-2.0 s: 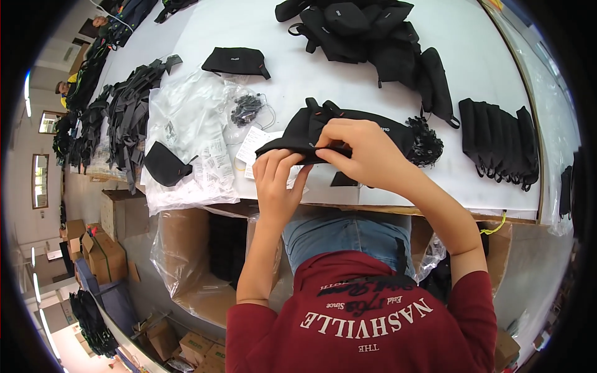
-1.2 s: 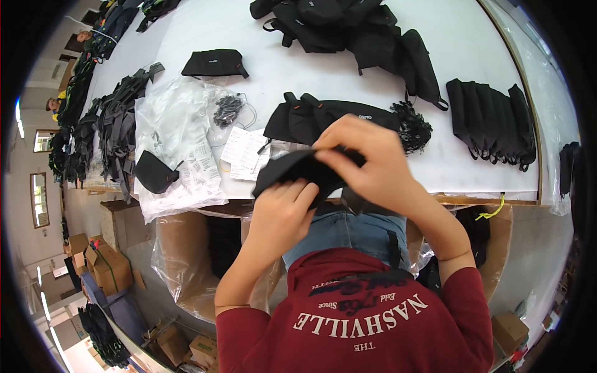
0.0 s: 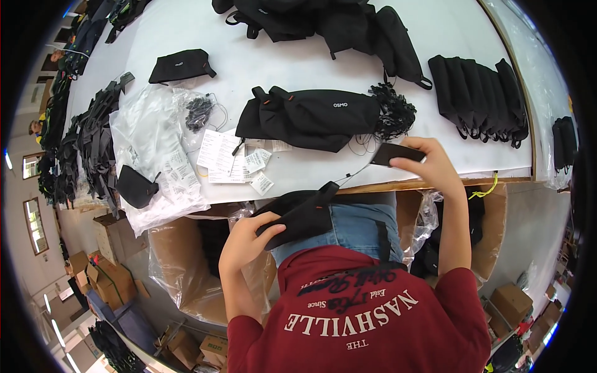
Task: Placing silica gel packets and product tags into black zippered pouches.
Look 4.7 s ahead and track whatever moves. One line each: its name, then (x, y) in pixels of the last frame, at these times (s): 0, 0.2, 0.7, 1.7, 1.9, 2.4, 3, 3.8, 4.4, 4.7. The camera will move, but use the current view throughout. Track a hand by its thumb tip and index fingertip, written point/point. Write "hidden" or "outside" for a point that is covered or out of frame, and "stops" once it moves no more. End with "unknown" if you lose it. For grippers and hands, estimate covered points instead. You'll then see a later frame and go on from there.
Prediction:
black zippered pouch: (297, 214) (307, 219) (342, 252) (334, 222) (327, 219) (320, 216) (286, 179) (319, 187) (279, 163) (302, 154)
black and white product tag: (396, 156) (421, 142) (366, 158) hidden hidden hidden hidden hidden hidden hidden
left hand: (283, 227)/(279, 219) (288, 232)/(285, 223) (326, 260)/(325, 254) (321, 231)/(320, 224) (305, 209)/(304, 206) (259, 183)/(253, 179) (244, 204)/(234, 162) (323, 198)/(317, 165) (260, 156)/(278, 145) (267, 155)/(284, 142)
right hand: (393, 168)/(397, 156) (425, 130)/(411, 131) (375, 147)/(365, 174) (342, 227)/(353, 215) (346, 234)/(355, 218) (347, 231)/(356, 218) (337, 209)/(337, 197) (349, 145)/(351, 132) (334, 229)/(330, 224) (330, 204)/(312, 191)

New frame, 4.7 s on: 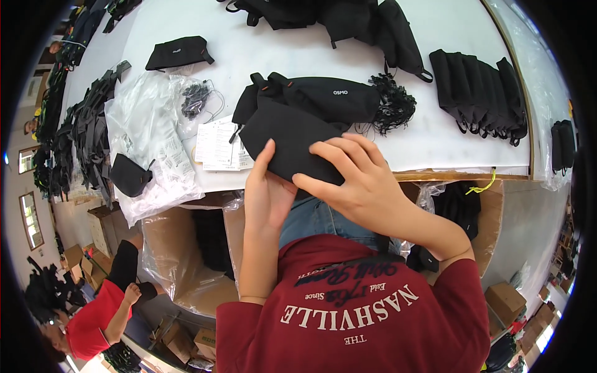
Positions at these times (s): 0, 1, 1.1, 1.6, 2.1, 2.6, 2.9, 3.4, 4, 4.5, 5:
black zippered pouch: (297, 142) (317, 247) (323, 243) (515, 72) (498, 76) stops
black and white product tag: (215, 143) (215, 143) (215, 143) (215, 143) (215, 143) (215, 143) (209, 144) (208, 155) (294, 168) (289, 167) (308, 176)
thin black tag string: hidden hidden hidden hidden hidden hidden (426, 93) (390, 122) (325, 174) (321, 173) (341, 164)
left hand: (261, 142)/(278, 129) (280, 236)/(277, 223) (282, 228)/(289, 208) (262, 203)/(267, 193) (196, 158)/(180, 149) (212, 153)/(189, 146) (207, 151)/(187, 149) (220, 152)/(190, 139) (316, 171)/(306, 154) (312, 167)/(297, 151) (320, 173)/(312, 165)
right hand: (325, 192)/(307, 177) (359, 242)/(350, 234) (368, 242)/(358, 235) (508, 89)/(516, 78) (410, 118)/(412, 113) (403, 123)/(405, 124) (434, 94)/(434, 94) (414, 90)/(416, 103) (331, 174)/(327, 126) (328, 177)/(329, 170) (335, 166)/(340, 160)

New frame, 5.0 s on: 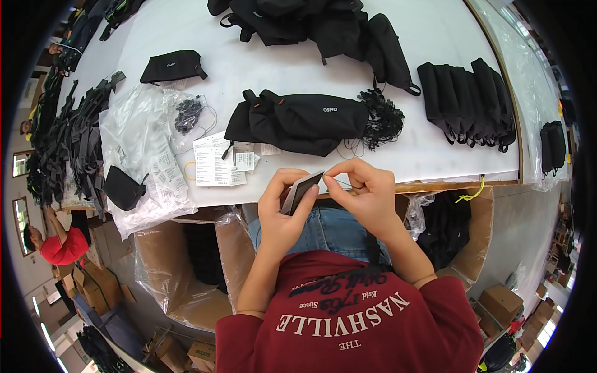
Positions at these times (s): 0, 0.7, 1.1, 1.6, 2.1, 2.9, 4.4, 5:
black zippered pouch: (319, 115) (319, 115) (319, 115) (317, 113) (291, 101) (322, 118) (320, 125) (323, 127)
black and white product tag: (301, 192) (308, 225) (327, 150) (331, 183) (330, 180) hidden hidden hidden
thin black tag string: (334, 180) (320, 200) (330, 165) (351, 188) (345, 178) (339, 163) (339, 186) (334, 188)
left hand: (313, 189)/(305, 181) (310, 203)/(311, 202) (316, 163)/(314, 162) (281, 104)/(276, 94) (269, 102)/(247, 107) (321, 166)/(325, 161) (334, 188)/(330, 188) (330, 194)/(325, 191)
right hand: (328, 182)/(332, 177) (324, 206)/(328, 199) (336, 178)/(333, 173) (342, 186)/(339, 184) (335, 183)/(332, 183) (343, 171)/(342, 162) (343, 184)/(352, 184) (333, 177)/(337, 182)

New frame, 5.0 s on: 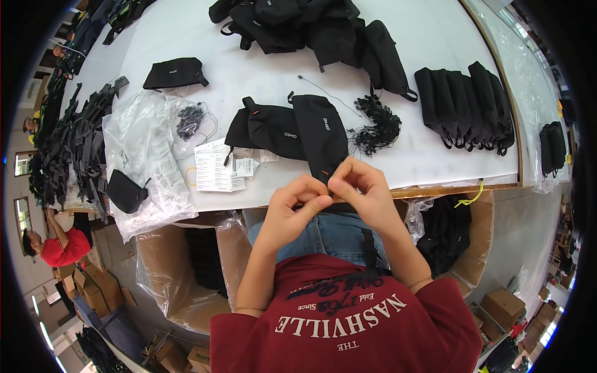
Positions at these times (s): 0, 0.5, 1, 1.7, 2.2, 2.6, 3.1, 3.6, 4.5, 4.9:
black zippered pouch: (321, 133) (325, 137) (326, 138) (331, 130) (329, 170) (328, 174) (304, 216) (283, 214) (322, 224) (327, 229)
black and white product tag: hidden (354, 215) (355, 215) (357, 214) hidden hidden hidden (339, 203) (404, 141) (375, 151)
thin black tag string: (330, 193) (340, 195) (331, 196) (366, 200) hidden hidden hidden hidden (387, 181) (377, 190)
left hand: (327, 200)/(322, 197) (337, 204)/(334, 203) (329, 196)/(326, 197) (324, 176)/(324, 159) (320, 183)/(328, 174) (318, 187)/(322, 179) (316, 227)/(314, 219) (290, 207)/(295, 206) (317, 235)/(300, 234) (332, 245)/(312, 242)
right hand: (329, 183)/(333, 187) (343, 167)/(343, 164) (330, 186)/(337, 190) (350, 141)/(355, 139) (352, 168)/(359, 165) (341, 173)/(348, 170) (325, 187)/(307, 176) (325, 235)/(324, 189) (406, 136)/(391, 145) (387, 144)/(370, 150)

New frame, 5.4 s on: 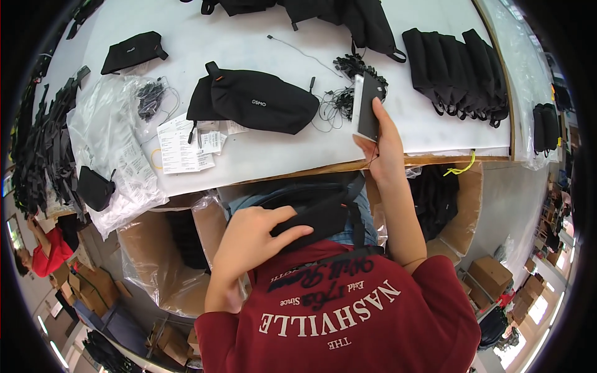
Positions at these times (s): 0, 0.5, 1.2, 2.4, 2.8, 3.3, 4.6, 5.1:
black zippered pouch: (310, 211) (290, 177) (291, 186) (245, 175) (241, 175) (247, 177) (232, 159) (218, 167)
black and white product tag: (368, 108) (294, 164) hidden (265, 176) hidden hidden hidden hidden
left hand: (308, 231)/(289, 223) (288, 199)/(285, 187) (216, 149)/(207, 140) (257, 200)/(256, 165) (243, 182)/(256, 160) (243, 190)/(259, 163) (249, 176)/(257, 157) (238, 178)/(234, 159)
right hand: (377, 99)/(363, 104) (310, 180)/(330, 172) (317, 194)/(314, 180) (298, 190)/(290, 177) (287, 190)/(286, 177) (315, 186)/(311, 179) (286, 167)/(295, 172) (316, 159)/(314, 183)

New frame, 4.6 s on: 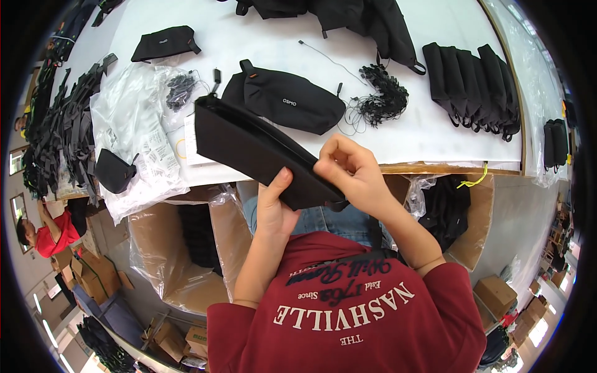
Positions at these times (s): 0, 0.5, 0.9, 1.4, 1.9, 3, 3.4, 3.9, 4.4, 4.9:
black zippered pouch: (263, 151) (250, 157) (275, 152) (320, 166) (302, 156) (262, 145) (263, 132) (305, 171) (315, 182) (521, 67)
left hand: (278, 169)/(286, 153) (267, 170)/(263, 153) (296, 182)/(291, 152) (334, 199)/(330, 168) (311, 184)/(313, 156) (272, 159)/(276, 153) (261, 143)/(274, 130) (264, 180)/(230, 136) (277, 203)/(268, 172) (218, 149)/(228, 143)
right hand: (316, 161)/(324, 168) (344, 156)/(340, 179) (330, 144)/(308, 140) (354, 117)/(355, 97) (334, 148)/(340, 142) (308, 207)/(314, 199) (314, 198)/(288, 175) (346, 189)/(330, 151) (367, 184)/(351, 162) (516, 96)/(522, 87)

